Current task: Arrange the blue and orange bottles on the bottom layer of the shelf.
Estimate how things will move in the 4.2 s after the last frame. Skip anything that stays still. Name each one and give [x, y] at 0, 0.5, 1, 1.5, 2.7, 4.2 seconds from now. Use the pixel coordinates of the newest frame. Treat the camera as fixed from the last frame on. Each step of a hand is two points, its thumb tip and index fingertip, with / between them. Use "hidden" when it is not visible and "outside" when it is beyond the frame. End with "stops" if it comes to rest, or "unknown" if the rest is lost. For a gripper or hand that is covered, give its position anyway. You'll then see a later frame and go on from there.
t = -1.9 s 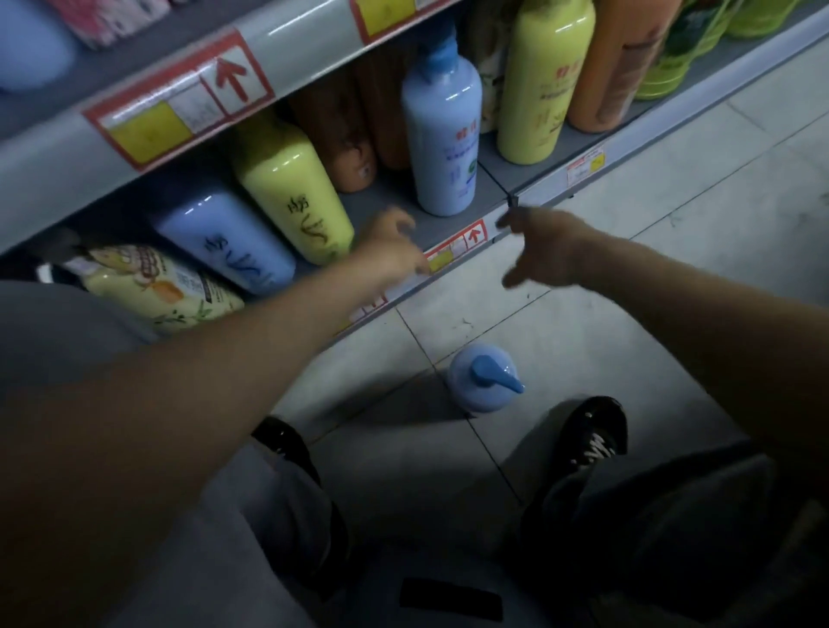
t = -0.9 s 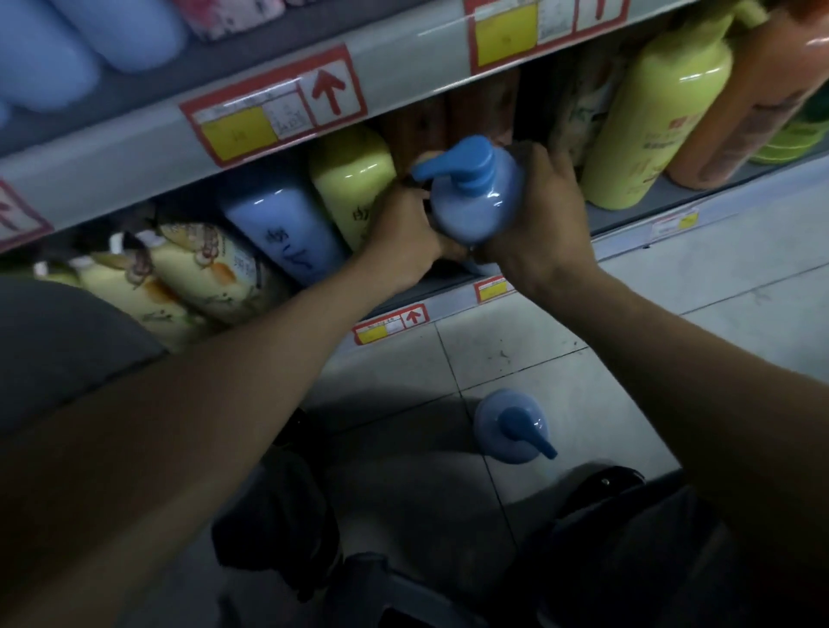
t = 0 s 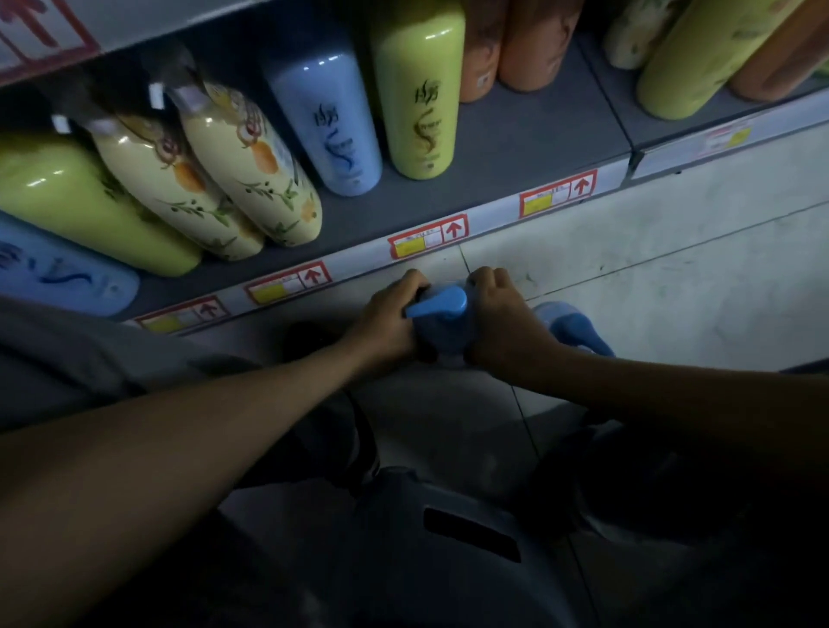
orange pump bottle: [788, 58] [788, 58] [788, 58] outside [627, 68] [610, 42]
left hand: [441, 342]/[433, 299] [433, 334]/[440, 309] [733, 77]/[761, 28] outside [633, 70]/outside [644, 30]/outside
right hand: [463, 344]/[464, 282] [469, 352]/[461, 276] [820, 107]/outside outside [642, 84]/outside [659, 57]/outside

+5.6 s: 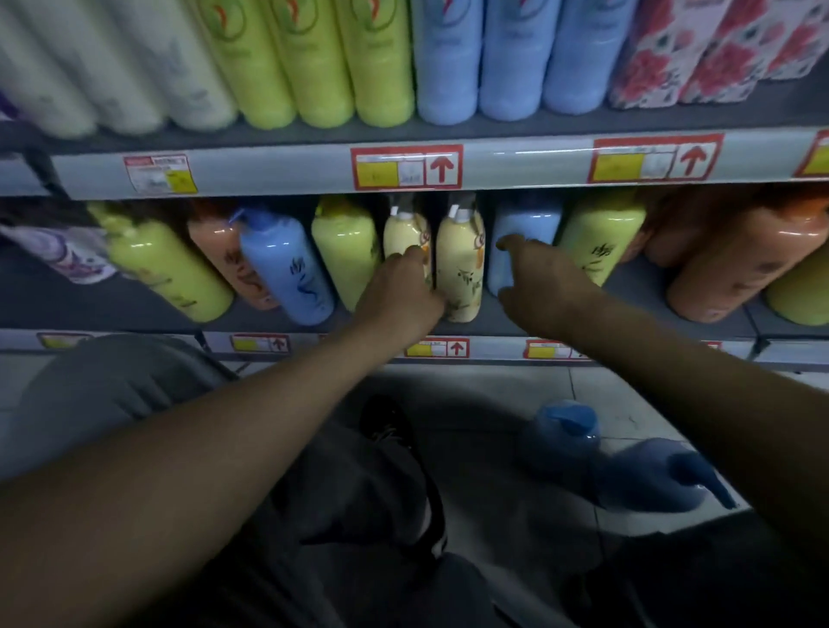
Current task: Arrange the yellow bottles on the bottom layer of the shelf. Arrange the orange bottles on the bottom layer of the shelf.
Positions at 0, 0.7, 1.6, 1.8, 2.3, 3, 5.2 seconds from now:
cream fruit-print bottle with white pump: [460, 262] [462, 276] [631, 298] [828, 317] outside outside hidden
left hand: [442, 286]/[425, 260] [473, 300]/[435, 258] [645, 319]/[660, 246] outside outside outside unknown
right hand: [505, 291]/[504, 250] [491, 266]/[461, 230] [678, 315]/[665, 260] outside outside outside unknown

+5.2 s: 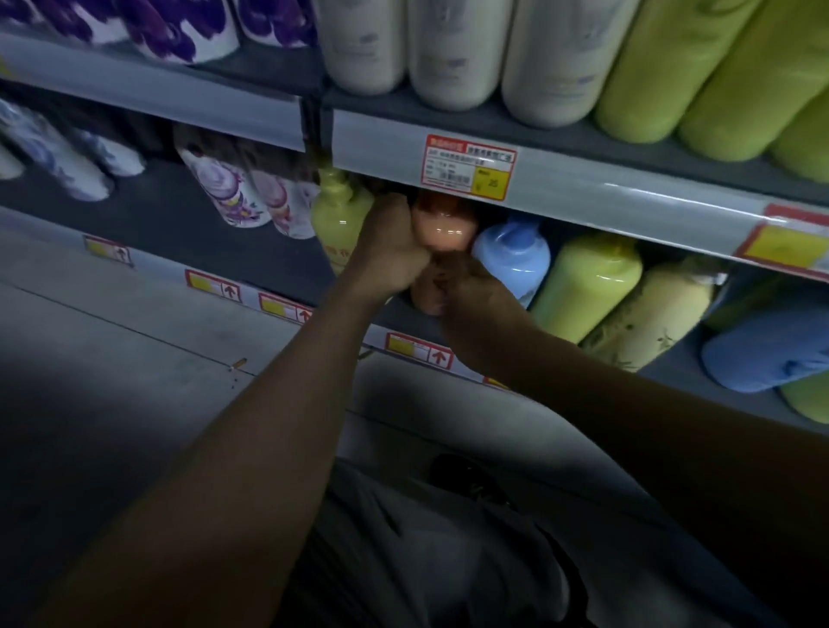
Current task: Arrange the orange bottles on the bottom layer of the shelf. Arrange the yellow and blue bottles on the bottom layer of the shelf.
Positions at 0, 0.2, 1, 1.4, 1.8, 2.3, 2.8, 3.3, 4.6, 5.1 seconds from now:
orange pump bottle: hidden [442, 245] [477, 298] outside outside outside outside outside outside outside
cream fruit-print bottle with white pump: [652, 315] [652, 315] [652, 315] [652, 315] [652, 315] [652, 315] [652, 315] [652, 315] [652, 315] [672, 318]

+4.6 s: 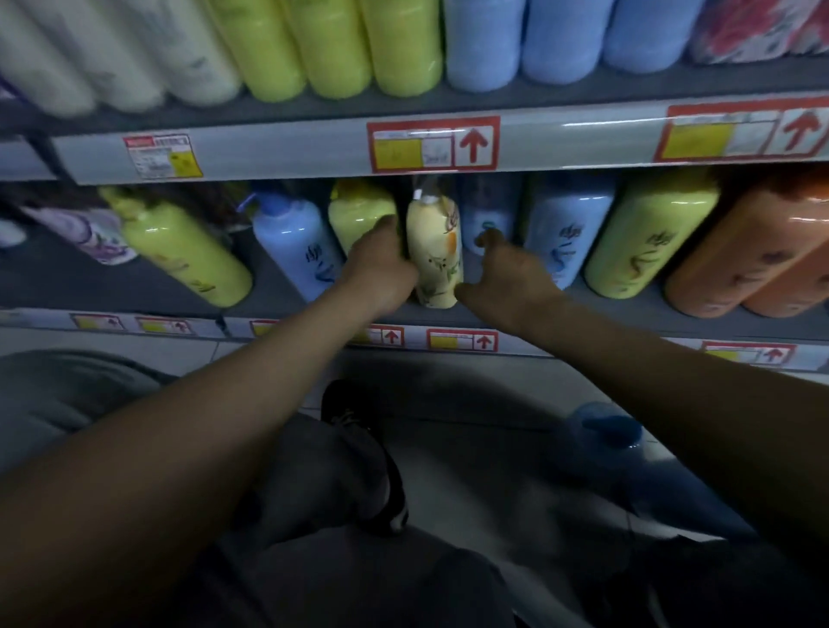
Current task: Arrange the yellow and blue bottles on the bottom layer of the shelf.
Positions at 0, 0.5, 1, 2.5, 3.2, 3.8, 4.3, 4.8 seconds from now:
light blue pump bottle with red lettering: [596, 444] [596, 444] [596, 444] [586, 442] [570, 383] [571, 354] [458, 358] [432, 275]
cream fruit-print bottle with white pump: [435, 246] [449, 241] [467, 247] [484, 235] stops
left hand: [415, 268]/[411, 240] [449, 250]/[431, 236] [482, 254]/[465, 218] [580, 454]/[573, 434] [582, 434]/[569, 359] [584, 367]/[582, 327] [460, 420]/[459, 323] [434, 321]/[412, 246]
right hand: [459, 283]/[480, 242] [446, 255]/[472, 222] [508, 271]/[514, 241] [601, 447]/[607, 402] [584, 357]/[608, 355] [613, 390]/[588, 328] [453, 424]/[467, 331] [436, 326]/[452, 252]

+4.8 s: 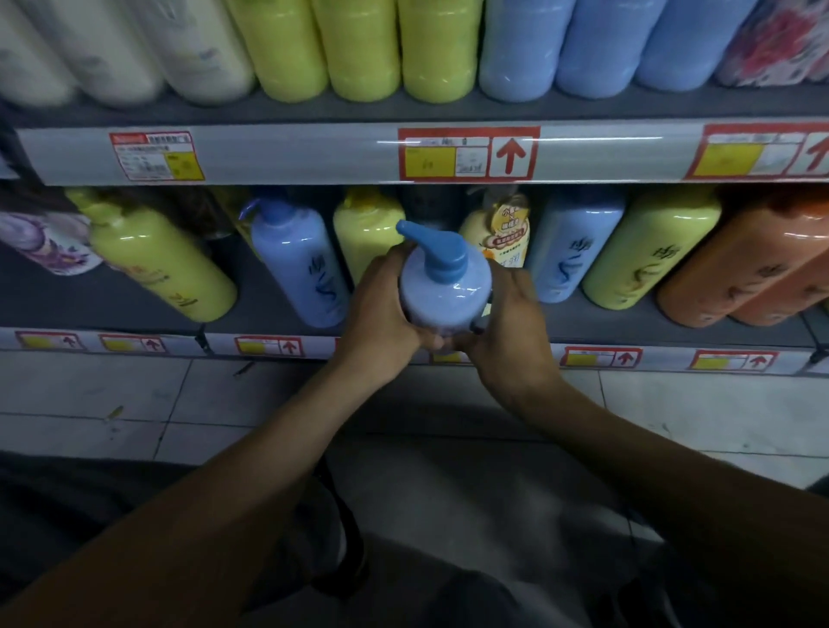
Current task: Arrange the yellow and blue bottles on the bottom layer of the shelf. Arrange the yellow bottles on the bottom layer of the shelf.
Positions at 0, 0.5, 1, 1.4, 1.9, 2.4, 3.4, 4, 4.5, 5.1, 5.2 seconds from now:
light blue pump bottle with red lettering: [444, 287] [426, 264] [430, 265] [439, 266] [469, 250] [443, 261] hidden hidden [433, 249] stops
cream fruit-print bottle with white pump: [499, 230] [499, 230] [490, 254] [506, 275] [554, 308] [545, 468] [579, 521] stops
yellow pump bottle with red lettering: outside outside outside outside outside outside outside outside outside [579, 426] [571, 433]
left hand: [455, 336]/[430, 258] [415, 288]/[398, 211] [450, 287]/[409, 210] [463, 272]/[420, 212] [489, 268]/[454, 207] [447, 265]/[418, 204] outside outside outside [552, 446]/[561, 408] [560, 462]/[559, 408]
right hand: [454, 342]/[471, 264] [433, 298]/[456, 240] [496, 240]/[511, 217] [506, 302]/[521, 240] [552, 333]/[565, 269] [553, 487]/[556, 450] outside outside outside [581, 452]/[585, 411] [572, 457]/[577, 424]

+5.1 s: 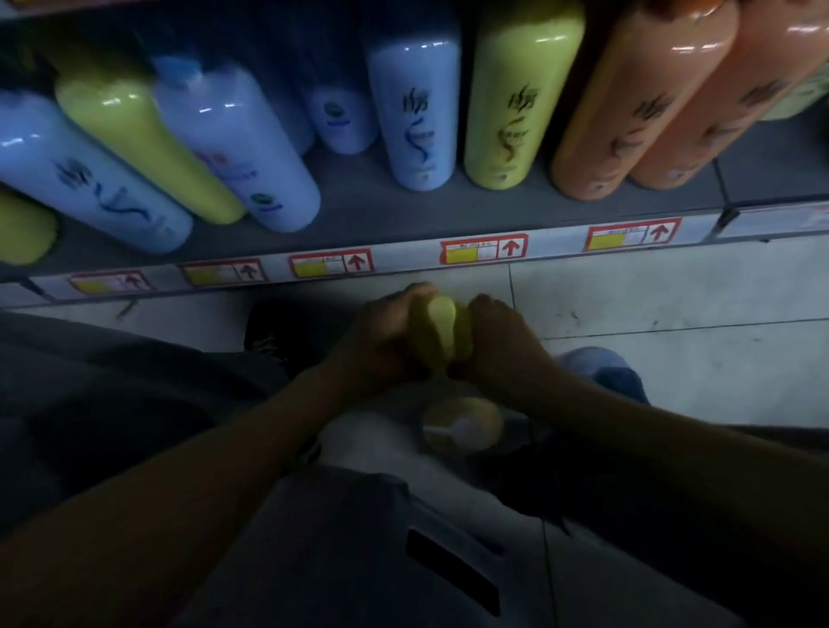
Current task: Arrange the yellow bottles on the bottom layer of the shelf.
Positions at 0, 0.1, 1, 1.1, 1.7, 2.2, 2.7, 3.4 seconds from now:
blue pump bottle with black VS logo: [416, 106] [416, 106] [423, 104] [423, 103] [276, 187] outside outside outside
left hand: [423, 355]/[435, 313] [428, 370]/[432, 314] [463, 73]/[402, 94] [456, 75]/[402, 94] [302, 168]/[236, 118] outside outside [2, 248]/outside
right hand: [441, 359]/[454, 314] [437, 365]/[450, 328] [534, 82]/[590, 4] [532, 90]/[586, 7] [270, 228]/[299, 109] outside outside [80, 261]/[60, 206]

